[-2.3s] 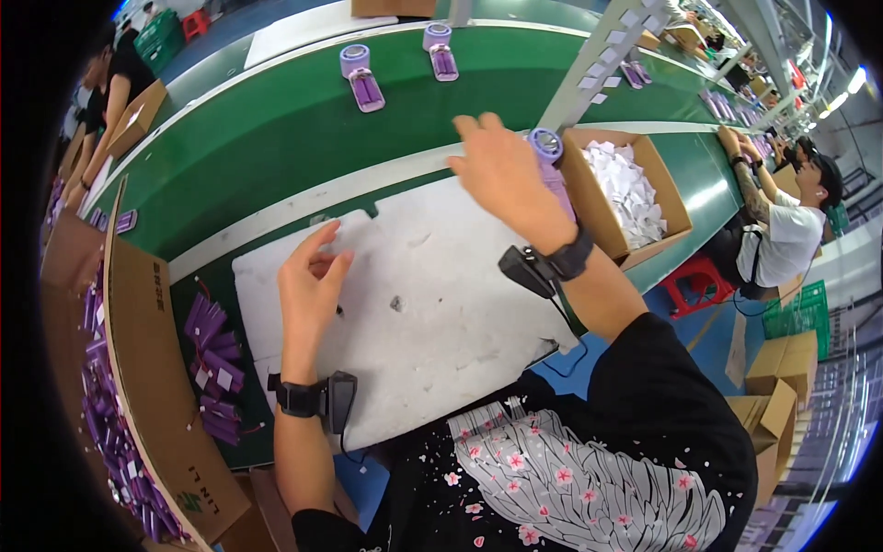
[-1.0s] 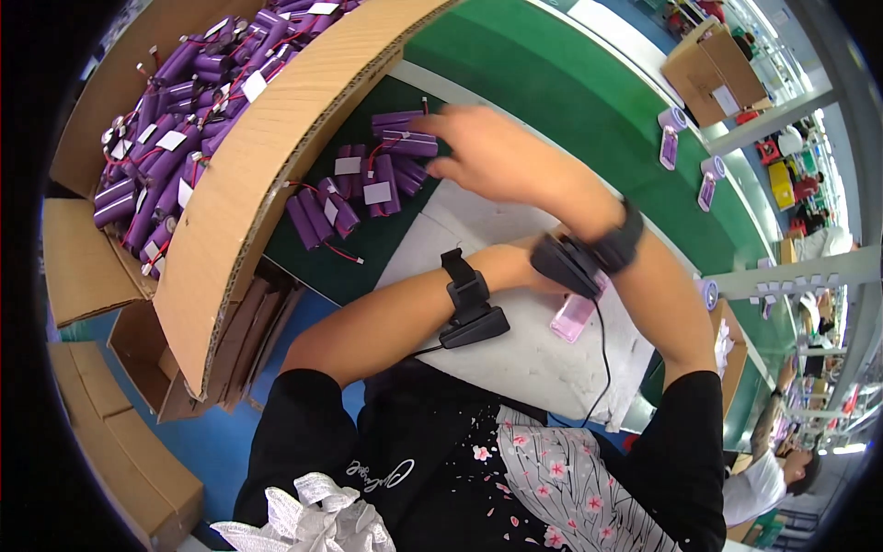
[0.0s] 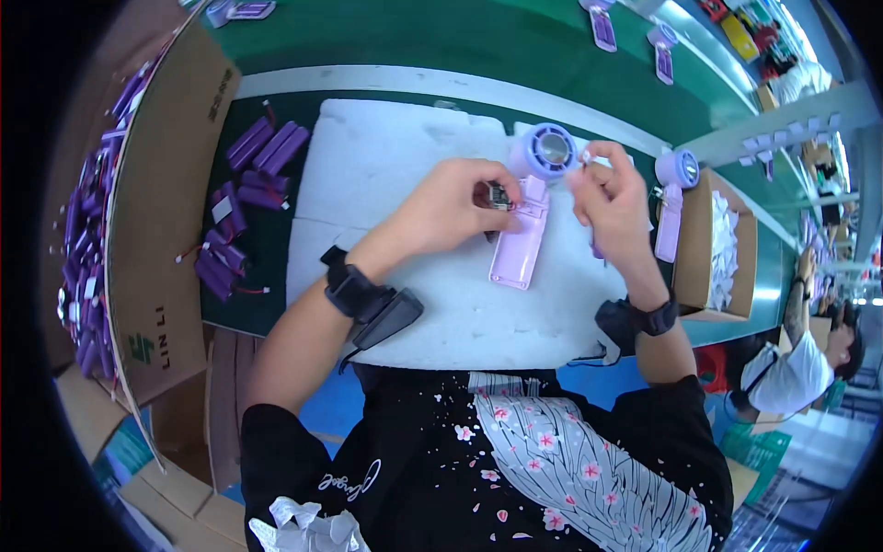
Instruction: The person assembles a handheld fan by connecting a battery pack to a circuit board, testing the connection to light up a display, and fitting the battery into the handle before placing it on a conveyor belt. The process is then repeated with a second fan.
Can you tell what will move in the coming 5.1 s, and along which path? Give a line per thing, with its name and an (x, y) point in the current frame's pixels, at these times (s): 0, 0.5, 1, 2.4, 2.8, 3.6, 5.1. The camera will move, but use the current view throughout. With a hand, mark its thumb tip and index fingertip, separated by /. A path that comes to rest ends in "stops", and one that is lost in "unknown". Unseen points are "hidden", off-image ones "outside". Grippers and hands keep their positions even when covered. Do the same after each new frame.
purple battery pack: (599, 232) (549, 233) (543, 239) (552, 234) (559, 230) (546, 240) (556, 230)
small green circuit board: (498, 196) (492, 217) (496, 218) (498, 205) (484, 214) (484, 213) (522, 205)
left hand: (506, 228)/(511, 208) (499, 244)/(500, 218) (497, 236)/(506, 214) (499, 212)/(502, 224) (487, 237)/(503, 214) (477, 232)/(485, 209) (487, 216)/(505, 196)
right hand: (576, 174)/(574, 163) (515, 238)/(515, 222) (509, 237)/(518, 224) (513, 235)/(512, 217) (515, 230)/(514, 214) (512, 245)/(513, 235) (516, 222)/(529, 187)

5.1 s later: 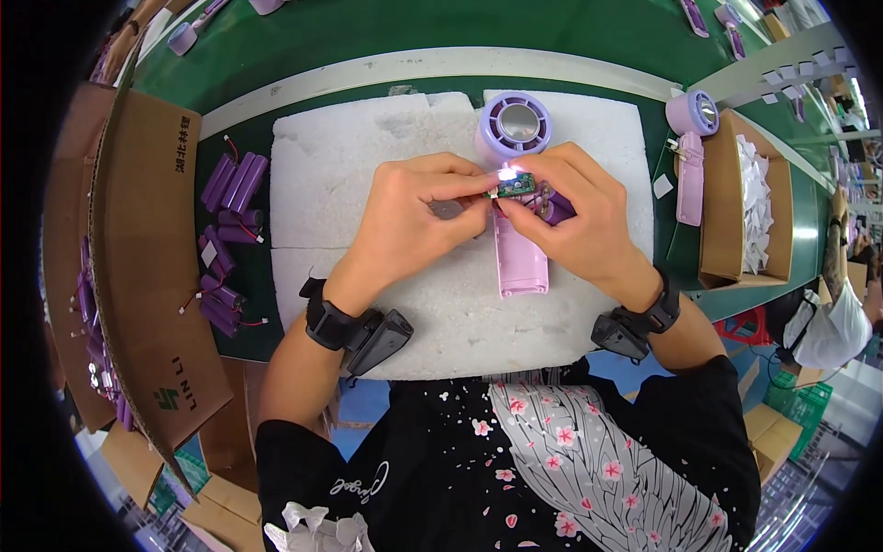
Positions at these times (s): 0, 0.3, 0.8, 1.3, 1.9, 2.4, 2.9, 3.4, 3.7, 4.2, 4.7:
purple battery pack: (556, 208) (554, 207) (551, 199) (553, 214) (567, 224) (575, 222) (571, 231) stops
small green circuit board: (513, 185) (512, 186) (502, 185) (508, 198) (517, 199) (519, 203) (514, 200) (526, 206) (529, 202) (528, 206) (522, 209)
left hand: (476, 204)/(492, 178) (477, 203)/(494, 179) (492, 213)/(497, 171) (492, 221)/(504, 175) (496, 232)/(517, 177) (502, 234)/(525, 177) (503, 234)/(527, 177) (511, 231)/(534, 175) (508, 230)/(535, 175) (505, 231)/(537, 174) (500, 231)/(533, 176)
right hand: (510, 204)/(515, 164) (509, 202)/(513, 165) (508, 196)/(513, 172) (522, 208)/(523, 191) (532, 210)/(527, 189) (538, 213)/(528, 193) (539, 213)/(528, 190) (532, 213)/(525, 192) (543, 210)/(532, 189) (537, 216)/(530, 201) (537, 220)/(523, 202)

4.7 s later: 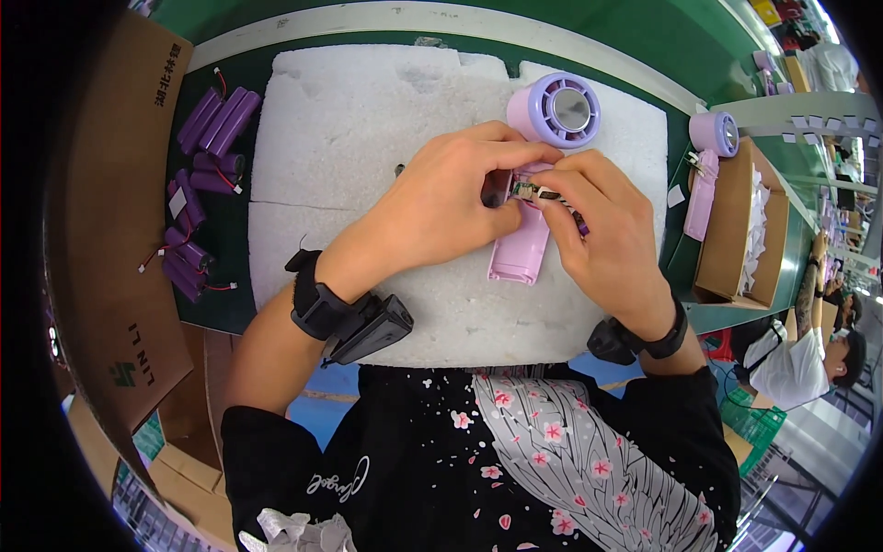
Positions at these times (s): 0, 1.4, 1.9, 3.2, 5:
purple handheld fan with open handle: (535, 178) (539, 181) (536, 179) (499, 138) (504, 133)
purple battery pack: (579, 221) (590, 217) (588, 214) (557, 186) (564, 170)
small green circuit board: (534, 190) (528, 183) (527, 184) (496, 147) (504, 139)
left hand: (505, 210)/(550, 158) (503, 212)/(547, 163) (492, 184)/(545, 155) (463, 161)/(509, 134) (489, 157)/(518, 124)
right hand: (548, 205)/(537, 184) (548, 193)/(552, 179) (544, 188)/(547, 174) (581, 195)/(582, 178) (654, 191)/(668, 142)

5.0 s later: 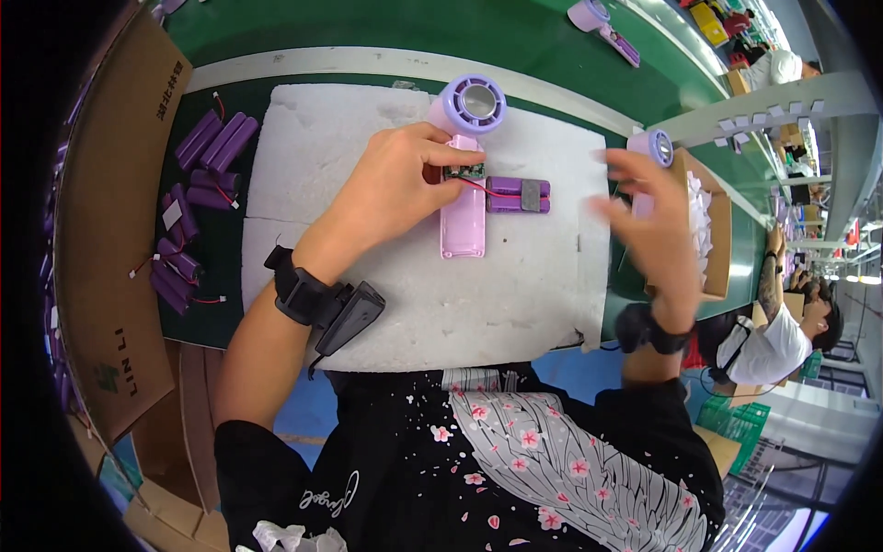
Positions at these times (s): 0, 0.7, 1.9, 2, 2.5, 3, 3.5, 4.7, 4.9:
purple handheld fan with open handle: (465, 166) (476, 147) (487, 145) (490, 144) (476, 151) (487, 156) (478, 166) outside outside
purple battery pack: (519, 195) (528, 232) (474, 226) (473, 224) (470, 215) (475, 211) (472, 223) (588, 14) (588, 14)
purple battery pack: (229, 142) (229, 142) (229, 142) (229, 142) (229, 142) (229, 142) (229, 142) (233, 133) (201, 94)
left hand: (452, 187)/(477, 158) (461, 193)/(476, 162) (437, 189)/(473, 163) (435, 187)/(473, 163) (452, 194)/(478, 158) (454, 222)/(472, 164) (460, 223)/(474, 171) (234, 145)/(242, 109) (218, 106)/(218, 71)
right hand: (599, 205)/(608, 161) (555, 290)/(493, 183) (480, 274)/(470, 220) (479, 274)/(470, 224) (476, 265)/(481, 208) (463, 260)/(471, 170) (465, 268)/(464, 195) (615, 202)/(632, 165) (619, 198)/(635, 165)

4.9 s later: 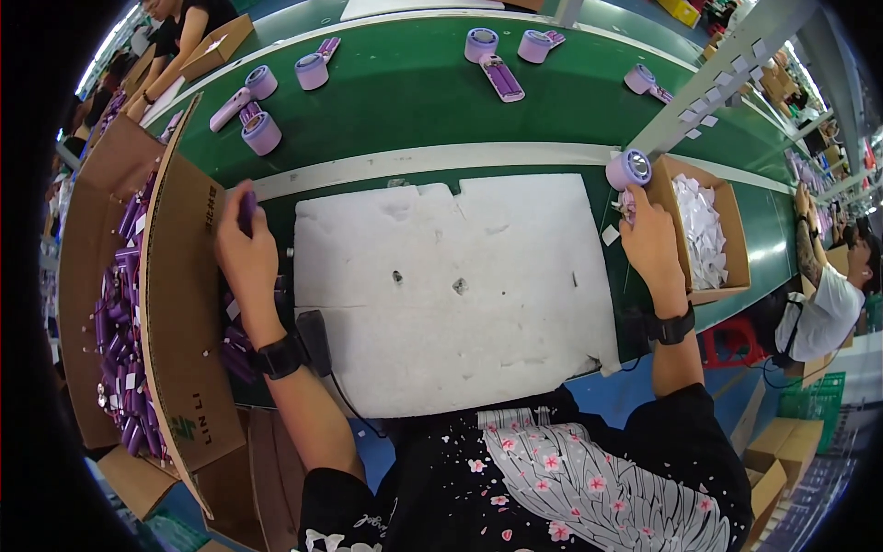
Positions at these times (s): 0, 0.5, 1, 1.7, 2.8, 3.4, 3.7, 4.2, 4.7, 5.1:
purple handheld fan with open handle: (632, 197) (556, 188) (491, 250) (491, 250) (494, 240) stops
purple battery pack: (247, 211) (335, 209) (461, 225) (495, 220) (541, 243) (526, 265) (525, 271) (525, 268) stops
small green circuit board: hidden (549, 208) hidden hidden (465, 260) (473, 266) (478, 273) (478, 265) stops
left hand: (262, 215)/(255, 187) (338, 194)/(332, 170) (471, 231)/(438, 207) (466, 242)/(485, 208) (476, 277)/(471, 237) (458, 280)/(476, 261) (454, 285)/(476, 272) (485, 282)/(486, 268) (491, 254)/(482, 264) (487, 255)/(482, 260)
right hand: (629, 223)/(635, 187) (559, 224)/(562, 184) (503, 235)/(485, 216) (543, 218)/(522, 209) (530, 211)/(521, 220) (500, 278)/(497, 265) (502, 281)/(504, 271) (496, 278)/(500, 260) (502, 275)/(503, 265) (503, 265)/(499, 255)

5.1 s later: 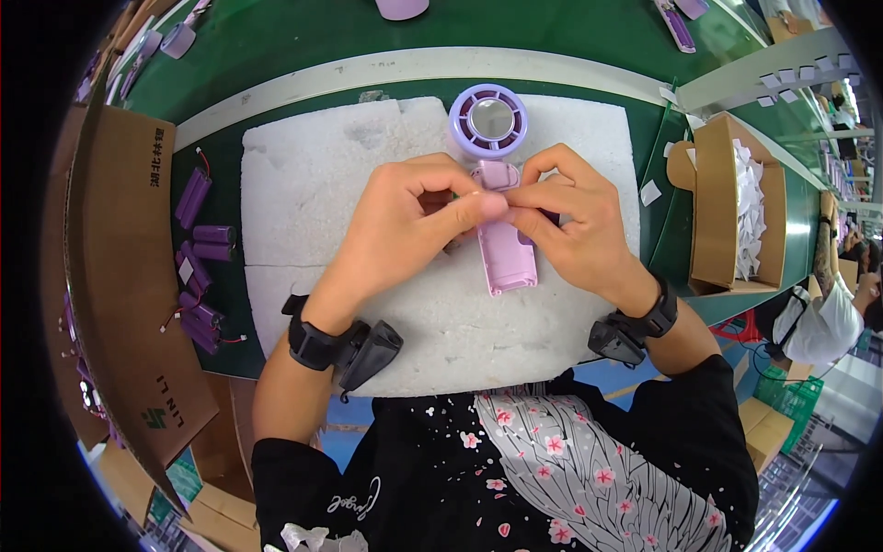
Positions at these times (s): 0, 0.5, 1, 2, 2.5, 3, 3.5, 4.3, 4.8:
purple battery pack: (541, 224) (553, 235) (560, 237) (550, 236) (548, 234) (548, 234) (555, 241) stops
small green circuit board: (477, 208) (478, 204) (483, 208) (504, 187) (510, 184) (511, 183) (509, 188) (509, 196) (506, 200)
left hand: (489, 201)/(481, 205) (470, 227)/(492, 195) (484, 227)/(481, 198) (475, 211)/(493, 167) (477, 204)/(490, 179) (480, 203)/(493, 175) (477, 202)/(493, 173) (479, 210)/(496, 179) (476, 207)/(511, 190)
right hand: (507, 213)/(504, 201) (515, 232)/(515, 221) (522, 224)/(522, 217) (510, 208)/(508, 165) (513, 202)/(506, 162) (511, 200)/(507, 159) (522, 197)/(518, 168) (522, 200)/(517, 178) (522, 210)/(530, 176)

